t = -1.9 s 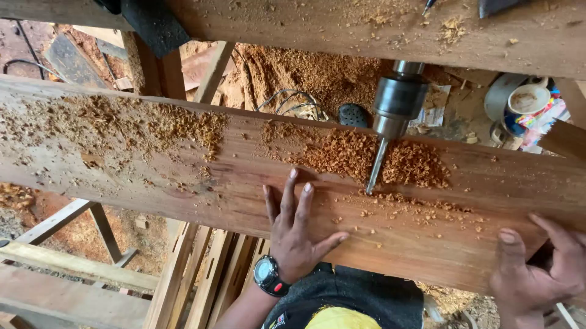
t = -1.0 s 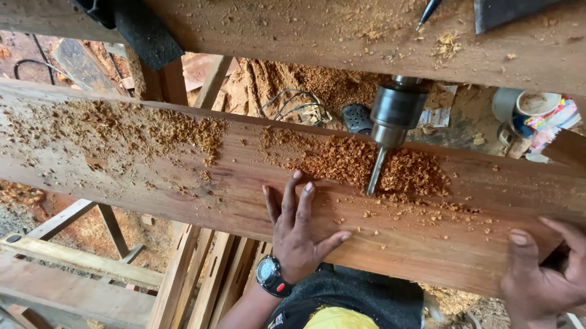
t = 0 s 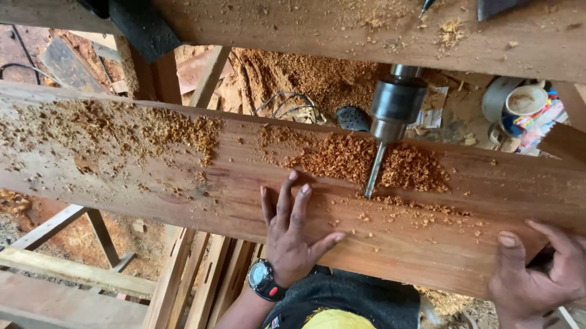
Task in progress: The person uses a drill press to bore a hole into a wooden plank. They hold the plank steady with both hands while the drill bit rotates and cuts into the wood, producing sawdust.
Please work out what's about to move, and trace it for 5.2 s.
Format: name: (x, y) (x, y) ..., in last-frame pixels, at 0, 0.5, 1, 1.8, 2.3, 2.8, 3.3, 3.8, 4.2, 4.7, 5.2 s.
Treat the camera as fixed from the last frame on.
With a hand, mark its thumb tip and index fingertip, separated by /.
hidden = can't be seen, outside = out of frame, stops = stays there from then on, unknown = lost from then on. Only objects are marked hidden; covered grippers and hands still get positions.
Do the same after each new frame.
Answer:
right hand: (508, 234)/(532, 223) (519, 221)/(541, 214) (523, 221)/(544, 215) (530, 220)/(545, 221) (518, 227)/(539, 220) (526, 222)/(542, 217) (517, 221)/(536, 214) (508, 228)/(533, 217) (507, 234)/(529, 224) (506, 231)/(529, 222) (514, 225)/(534, 217)

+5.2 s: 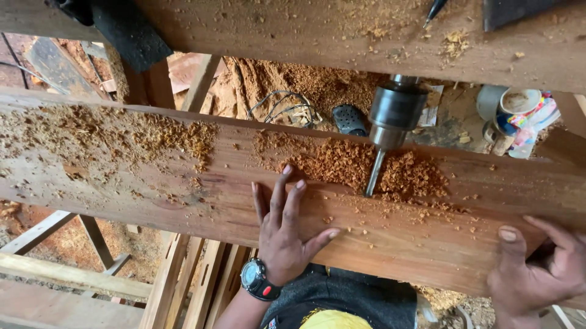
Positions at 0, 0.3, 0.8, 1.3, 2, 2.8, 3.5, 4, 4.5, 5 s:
short reddish wooden plank: (411, 234) (408, 241) (409, 238) (416, 232) (414, 231) (413, 231) (407, 229) (399, 235) (396, 226) (397, 233)
left hand: (341, 234)/(300, 184) (342, 241)/(299, 193) (340, 238)/(308, 192) (349, 231)/(309, 180) (348, 232)/(309, 181) (345, 230)/(309, 182) (340, 228)/(303, 180) (335, 235)/(305, 192) (331, 224)/(297, 178) (334, 235)/(299, 188)
right hand: (510, 226)/(529, 217) (503, 232)/(526, 223) (503, 229)/(523, 219) (516, 222)/(535, 217) (511, 225)/(525, 214) (510, 223)/(534, 213) (502, 220)/(527, 211) (489, 228)/(511, 220) (493, 221)/(511, 210) (493, 225)/(515, 215)

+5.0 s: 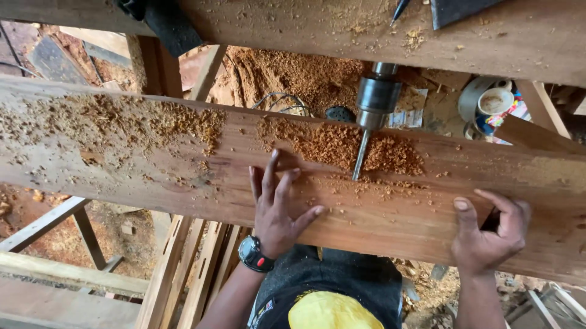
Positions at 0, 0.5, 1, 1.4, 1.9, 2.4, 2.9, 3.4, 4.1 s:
left hand: (326, 211)/(295, 169) (327, 208)/(297, 166) (325, 208)/(294, 164) (326, 203)/(294, 159) (328, 201)/(297, 158) (323, 203)/(294, 160) (321, 206)/(295, 164) (320, 204)/(287, 161) (322, 202)/(292, 157)

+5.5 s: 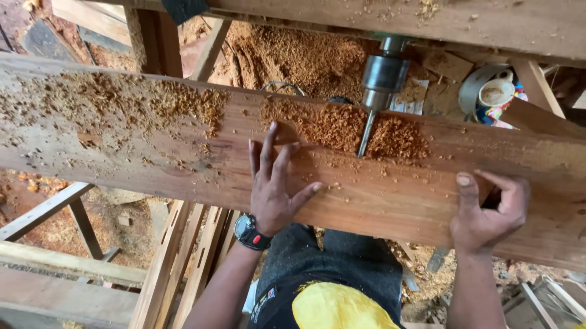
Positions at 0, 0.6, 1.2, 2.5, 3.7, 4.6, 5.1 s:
short reddish wooden plank: (381, 185) (375, 197) (380, 186) (376, 184) (376, 185) (376, 188) (364, 210)
left hand: (324, 187)/(295, 142) (318, 194)/(293, 156) (320, 185)/(294, 144) (317, 185)/(286, 145) (317, 183)/(290, 142) (317, 186)/(289, 145) (311, 202)/(290, 165)
right hand: (463, 176)/(480, 176) (456, 185)/(473, 190) (464, 174)/(479, 181) (461, 168)/(476, 172) (461, 173)/(475, 180) (462, 175)/(478, 183) (432, 206)/(463, 197)

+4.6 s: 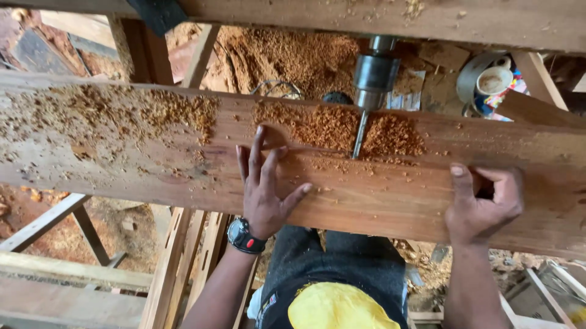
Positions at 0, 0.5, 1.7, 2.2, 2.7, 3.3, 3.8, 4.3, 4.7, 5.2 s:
short reddish wooden plank: (373, 185) (362, 208) (363, 188) (365, 185) (365, 188) (366, 182) (362, 187) (360, 188) (360, 182) (360, 182)
left hand: (313, 187)/(283, 147) (308, 202)/(285, 167) (306, 187)/(275, 146) (308, 183)/(280, 143) (309, 189)/(279, 146) (308, 186)/(278, 144) (304, 188)/(276, 148) (303, 189)/(274, 147) (301, 183)/(271, 146) (302, 183)/(271, 143)
right hand: (458, 167)/(475, 174) (429, 200)/(460, 189) (435, 174)/(464, 175) (441, 172)/(469, 171) (441, 172)/(467, 176) (446, 165)/(471, 166) (436, 169)/(461, 173) (438, 173)/(461, 176) (437, 161)/(464, 162) (437, 161)/(461, 166)

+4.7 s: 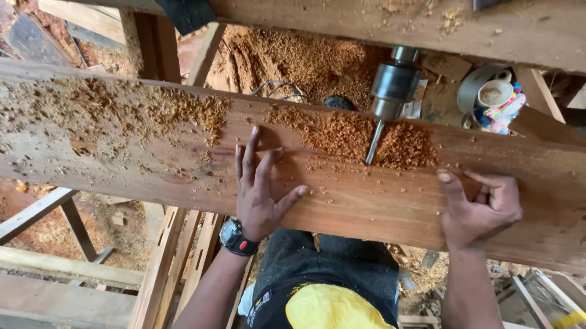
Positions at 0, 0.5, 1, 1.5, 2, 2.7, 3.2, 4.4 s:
right hand: (446, 173)/(471, 175) (445, 174)/(468, 179) (448, 160)/(475, 166) (452, 170)/(477, 177) (441, 182)/(465, 186) (445, 179)/(470, 187) (436, 183)/(458, 189) (440, 171)/(466, 177)

